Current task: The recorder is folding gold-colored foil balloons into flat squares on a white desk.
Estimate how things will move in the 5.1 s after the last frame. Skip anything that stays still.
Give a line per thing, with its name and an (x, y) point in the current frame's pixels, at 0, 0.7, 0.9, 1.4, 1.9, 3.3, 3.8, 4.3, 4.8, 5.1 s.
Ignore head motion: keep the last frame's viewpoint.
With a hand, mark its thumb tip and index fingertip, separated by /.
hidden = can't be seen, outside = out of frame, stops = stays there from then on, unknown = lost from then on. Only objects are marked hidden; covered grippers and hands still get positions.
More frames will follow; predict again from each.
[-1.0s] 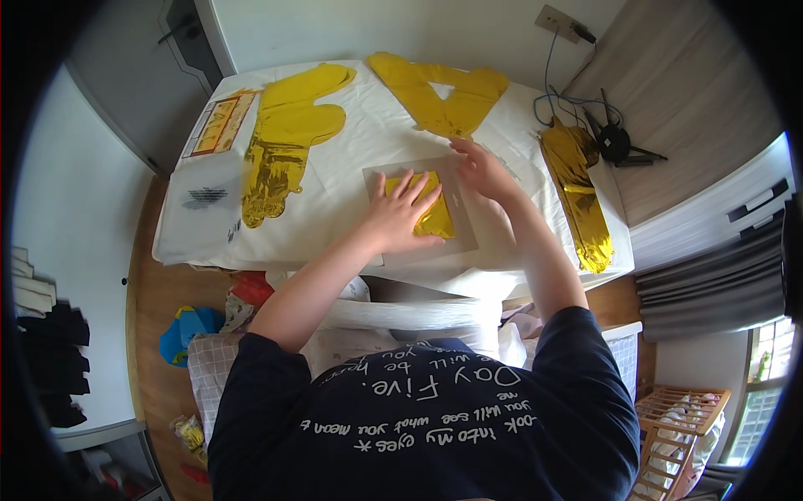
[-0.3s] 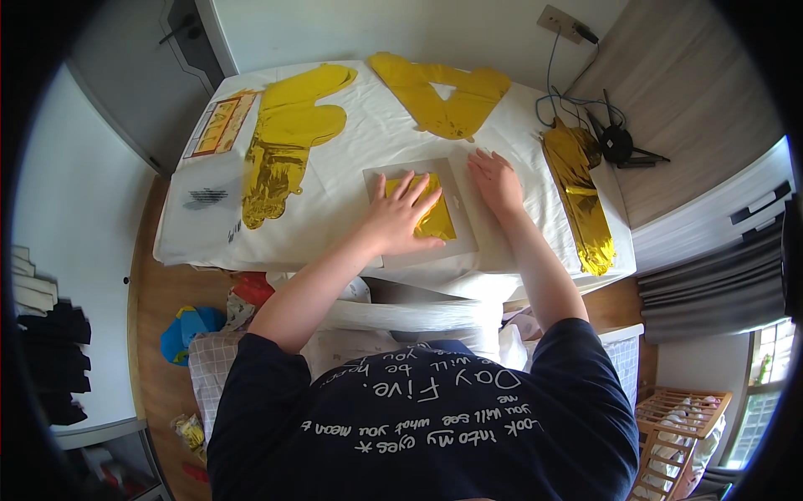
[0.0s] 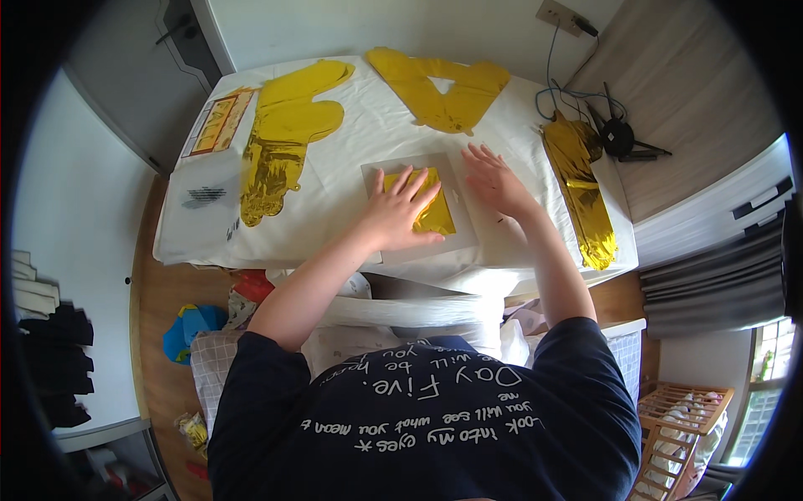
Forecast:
right hand: (472, 177)/(465, 154) (486, 237)/(484, 196) (480, 248)/(475, 211) (465, 268)/(467, 235) (478, 241)/(490, 220) (484, 232)/(486, 221) (485, 235)/(487, 221) (489, 233)/(490, 218) (484, 241)/(483, 225) (474, 245)/(474, 230)

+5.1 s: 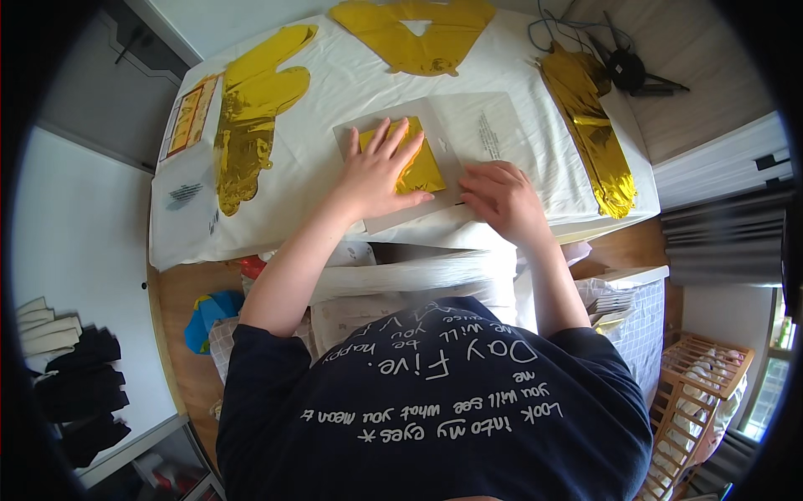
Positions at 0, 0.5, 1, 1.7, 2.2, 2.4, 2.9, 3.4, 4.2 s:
folded gold foil balloon: hidden (401, 159) (399, 157) (402, 157) (404, 156) (404, 156) (404, 158) (406, 158) (463, 151)
grey cardboard backing card: hidden (403, 164) (401, 162) (403, 161) (404, 160) (404, 160) (403, 163) (405, 160) (462, 153)
clear plastic bag with printed text: (478, 144) (468, 147) (467, 147) (465, 151) (463, 151) (463, 151) (460, 150) (460, 144) (473, 149)
right hand: (472, 198)/(470, 181) (441, 152)/(436, 125) (441, 142)/(436, 124) (435, 146)/(429, 124) (426, 159)/(426, 120) (420, 165)/(420, 123) (409, 170)/(413, 121) (412, 167)/(418, 119) (422, 167)/(434, 112)

